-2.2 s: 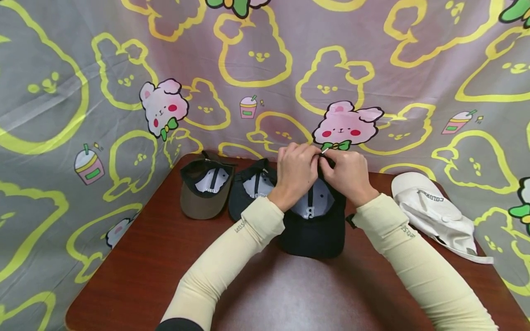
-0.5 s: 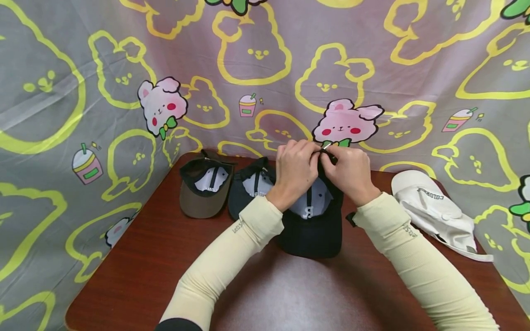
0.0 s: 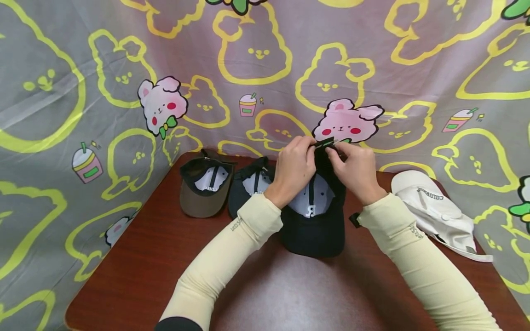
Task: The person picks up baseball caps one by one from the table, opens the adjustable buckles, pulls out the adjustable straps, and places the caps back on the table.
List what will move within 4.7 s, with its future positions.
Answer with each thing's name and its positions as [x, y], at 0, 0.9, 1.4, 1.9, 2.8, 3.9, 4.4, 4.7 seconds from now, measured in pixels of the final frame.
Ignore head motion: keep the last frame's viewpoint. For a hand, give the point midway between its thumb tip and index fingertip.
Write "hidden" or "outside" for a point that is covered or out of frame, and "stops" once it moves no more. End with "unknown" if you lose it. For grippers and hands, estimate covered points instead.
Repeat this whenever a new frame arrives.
black baseball cap: [313, 204] [312, 206] [312, 208] [326, 200] [385, 133] [372, 195] stops
left hand: [316, 145] [321, 148] [323, 151] [323, 159] [292, 168] [290, 179] [288, 180] [287, 182]
right hand: [330, 151] [326, 144] [325, 153] [343, 148] [424, 116] [393, 228] [382, 228] [364, 208]

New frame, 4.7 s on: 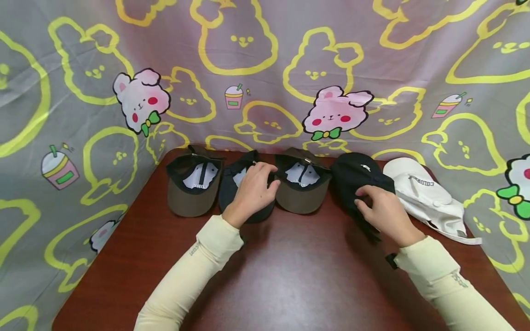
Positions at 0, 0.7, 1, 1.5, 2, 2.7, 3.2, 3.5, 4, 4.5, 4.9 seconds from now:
brown baseball cap: [302, 182] [299, 182] [302, 181] [297, 180] [299, 179] [300, 184] [301, 184] [301, 184] [294, 186] stops
left hand: [278, 176] [266, 183] [263, 187] [268, 191] [278, 176] [288, 153] [291, 160] [287, 156] [290, 148] [289, 139] [298, 134]
right hand: [357, 199] [322, 163] [325, 171] [321, 153] [319, 146] [306, 150] [307, 148] [311, 145] [292, 155] [294, 152] [296, 147]

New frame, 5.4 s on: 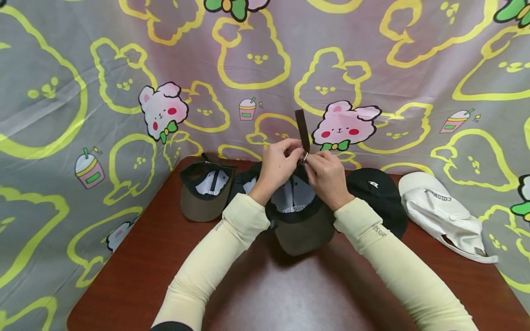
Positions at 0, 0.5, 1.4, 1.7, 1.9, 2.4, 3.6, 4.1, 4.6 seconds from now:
brown baseball cap: [299, 207] [305, 203] [307, 205] [307, 203] [306, 205] [305, 206] [311, 199] [312, 203] [312, 204]
left hand: [303, 147] [303, 160] [306, 158] [310, 153] [310, 153] [307, 156] [315, 148] [312, 152] [309, 155]
right hand: [304, 160] [307, 163] [312, 160] [312, 159] [311, 160] [310, 160] [317, 151] [317, 156] [316, 157]

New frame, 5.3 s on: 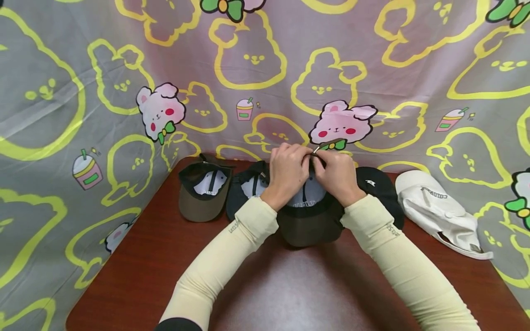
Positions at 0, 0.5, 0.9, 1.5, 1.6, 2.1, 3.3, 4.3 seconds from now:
right hand: [314, 157] [317, 156] [321, 156] [318, 156] [317, 156] [318, 158] [316, 159] [328, 152]

